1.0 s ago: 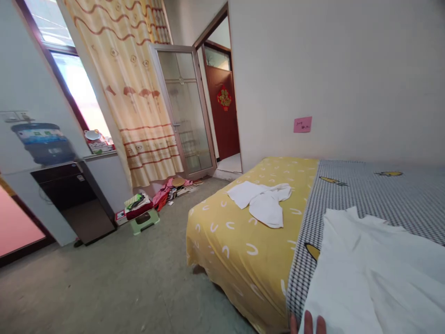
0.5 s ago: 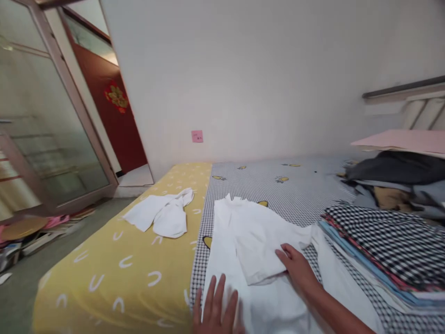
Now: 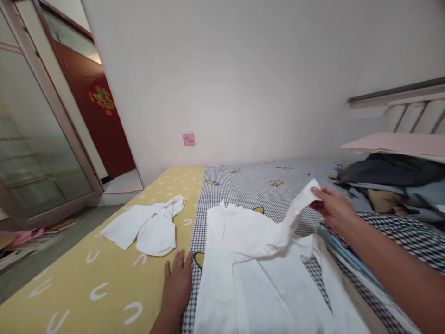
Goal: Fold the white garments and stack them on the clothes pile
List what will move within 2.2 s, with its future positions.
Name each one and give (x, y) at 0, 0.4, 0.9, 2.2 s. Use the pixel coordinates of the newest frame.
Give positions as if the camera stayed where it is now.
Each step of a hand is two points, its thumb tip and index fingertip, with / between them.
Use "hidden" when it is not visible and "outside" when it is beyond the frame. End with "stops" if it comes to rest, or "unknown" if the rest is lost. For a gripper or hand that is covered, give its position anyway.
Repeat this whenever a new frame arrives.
white long-sleeved blouse with ruffled collar: (254, 278) (248, 275) (240, 273) (244, 263)
right hand: (310, 184)/(314, 189) (255, 169)/(260, 169) (242, 204)/(247, 204) (224, 224)/(221, 212)

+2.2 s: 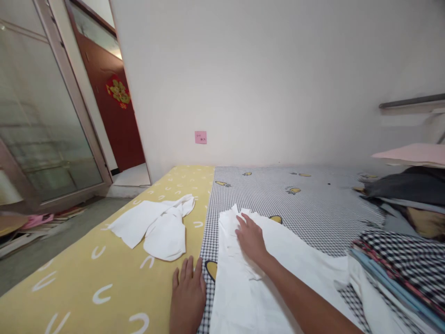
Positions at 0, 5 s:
white long-sleeved blouse with ruffled collar: (261, 278) (265, 323)
left hand: (196, 277)/(200, 260) (201, 325)/(198, 310)
right hand: (240, 231)/(236, 218) outside

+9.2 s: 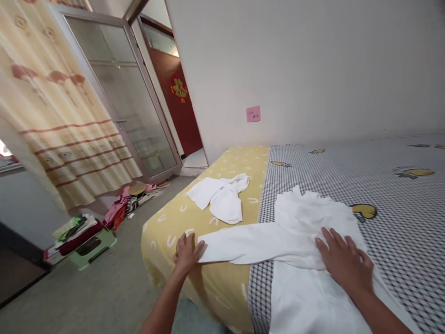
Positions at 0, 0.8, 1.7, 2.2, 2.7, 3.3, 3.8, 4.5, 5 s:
white long-sleeved blouse with ruffled collar: (309, 264) (305, 266) (308, 264) (303, 260) (303, 259) (313, 255) (305, 253) (330, 325) outside
right hand: (319, 241)/(322, 230) (345, 237)/(340, 226) (351, 237)/(341, 225) (354, 237)/(338, 228) (355, 238)/(341, 229) (378, 241)/(359, 230) (359, 235)/(348, 226) outside outside

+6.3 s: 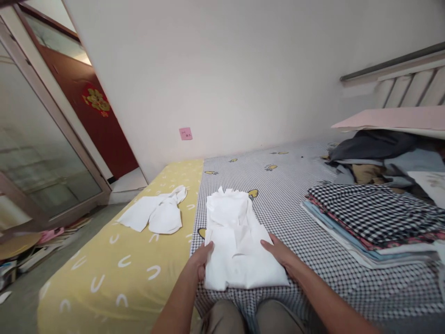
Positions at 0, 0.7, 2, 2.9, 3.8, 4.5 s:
right hand: (261, 239)/(260, 233) (256, 247)/(240, 229) unknown

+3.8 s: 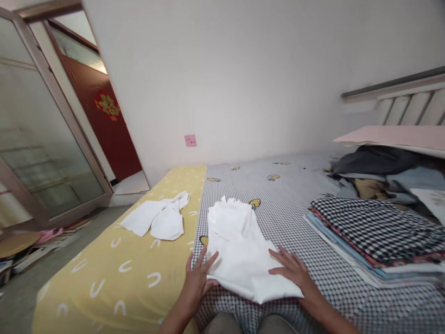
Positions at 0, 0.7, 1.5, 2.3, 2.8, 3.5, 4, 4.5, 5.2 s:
white long-sleeved blouse with ruffled collar: (241, 252) (236, 244) (235, 242) (232, 237) (231, 240) (235, 243) (234, 242) stops
left hand: (219, 283)/(219, 257) (202, 216)/(211, 229) (206, 220)/(198, 213) (240, 241)/(243, 232) (244, 244)/(245, 234) (235, 238)/(235, 229) (226, 236)/(224, 229) (181, 258)/(183, 253) (182, 263)/(182, 252)
right hand: (274, 278)/(271, 275) (256, 225)/(256, 230) (254, 213)/(253, 212) (266, 250)/(270, 263) (257, 224)/(256, 210) (242, 229)/(241, 225) (238, 232)/(238, 224) (250, 251)/(246, 235) (238, 253)/(223, 241)

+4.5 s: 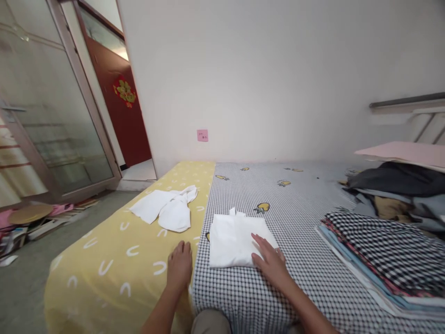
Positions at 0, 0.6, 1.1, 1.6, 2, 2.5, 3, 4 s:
white long-sleeved blouse with ruffled collar: (238, 239) (240, 239) (241, 220) (291, 262) (293, 265) (297, 270) (287, 263) (281, 274)
left hand: (185, 251)/(187, 246) (186, 256)/(186, 245) (185, 256)/(185, 245) (186, 253)/(186, 243) (220, 257)/(218, 249) unknown
right hand: (257, 255)/(253, 238) (243, 255)/(228, 241) (248, 218)/(242, 210) (307, 277)/(304, 269) (313, 285)/(310, 270) (309, 286)/(307, 276) (341, 283)/(337, 279) (313, 248)/(315, 241)

